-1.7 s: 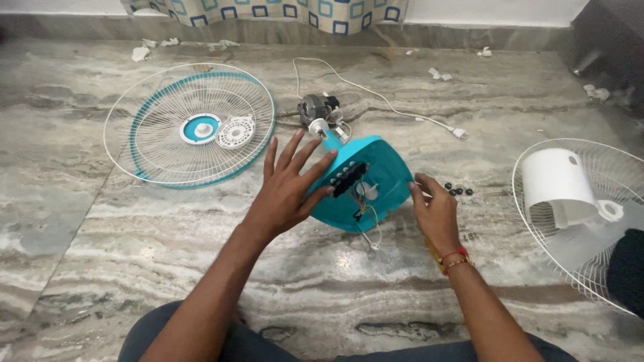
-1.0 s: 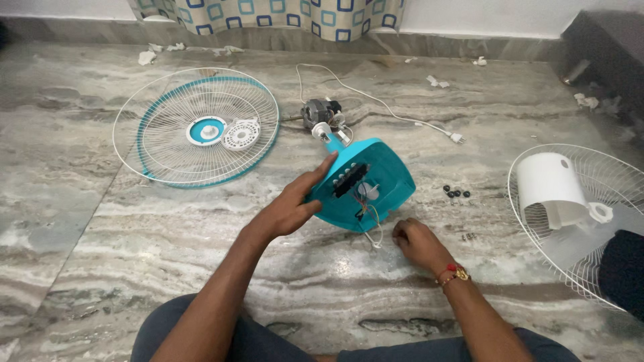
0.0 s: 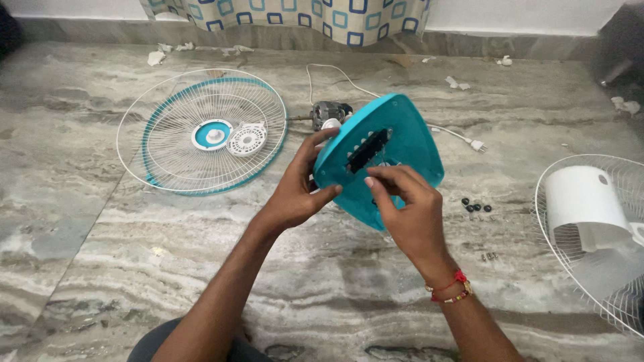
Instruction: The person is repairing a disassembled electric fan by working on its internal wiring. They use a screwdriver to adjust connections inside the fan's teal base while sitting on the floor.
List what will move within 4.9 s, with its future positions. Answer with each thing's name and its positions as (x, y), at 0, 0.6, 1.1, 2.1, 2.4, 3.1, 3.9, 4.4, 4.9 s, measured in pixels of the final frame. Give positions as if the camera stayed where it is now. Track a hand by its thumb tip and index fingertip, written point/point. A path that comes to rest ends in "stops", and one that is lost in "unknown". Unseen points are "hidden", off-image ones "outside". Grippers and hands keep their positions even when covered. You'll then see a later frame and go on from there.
teal fan base: (380, 159) (378, 161) (374, 164) (381, 167) (380, 167) (381, 164) (367, 178) stops
yellow screwdriver: (450, 271) (450, 271) (450, 271) (450, 271) (450, 271) (450, 271) (450, 271) (442, 271) (476, 220)
left hand: (338, 193)/(335, 133) (342, 188)/(333, 129) (340, 184)/(333, 132) (324, 203)/(340, 140) (323, 204)/(340, 139) (327, 199)/(340, 139) (333, 189)/(331, 138) (324, 173)/(328, 132) (318, 161)/(323, 123)
right hand: (371, 181)/(370, 173) (346, 198)/(345, 182) (355, 193)/(356, 194) (355, 190)/(356, 182) (355, 191)/(355, 183) (350, 189)/(354, 185) (406, 197)/(408, 196) (436, 283)/(448, 270) (467, 233)/(477, 216)

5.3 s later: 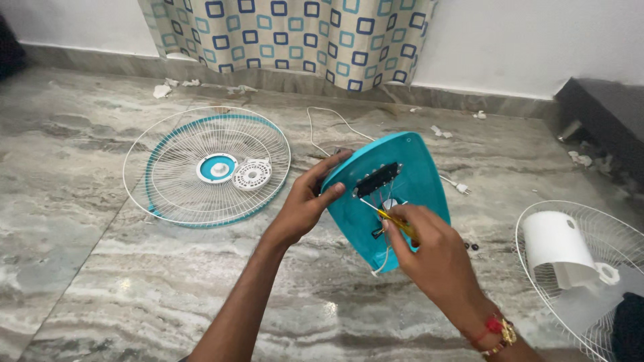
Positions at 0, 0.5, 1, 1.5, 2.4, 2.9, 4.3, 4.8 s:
yellow screwdriver: (391, 219) (389, 219) (379, 211) (375, 211) (376, 212) (376, 212) (380, 216) (386, 220)
left hand: (347, 189)/(348, 154) (347, 188)/(349, 154) (350, 189)/(351, 154) (353, 195)/(354, 155) (347, 199)/(353, 156) (346, 199)/(353, 157) (345, 208)/(357, 162) (348, 208)/(361, 162)
right hand: (389, 226)/(393, 211) (382, 224)/(383, 211) (377, 222)/(381, 209) (377, 220)/(391, 221) (398, 227)/(393, 220) (378, 211)/(384, 221) (381, 218)/(391, 219) (381, 226)/(395, 229)

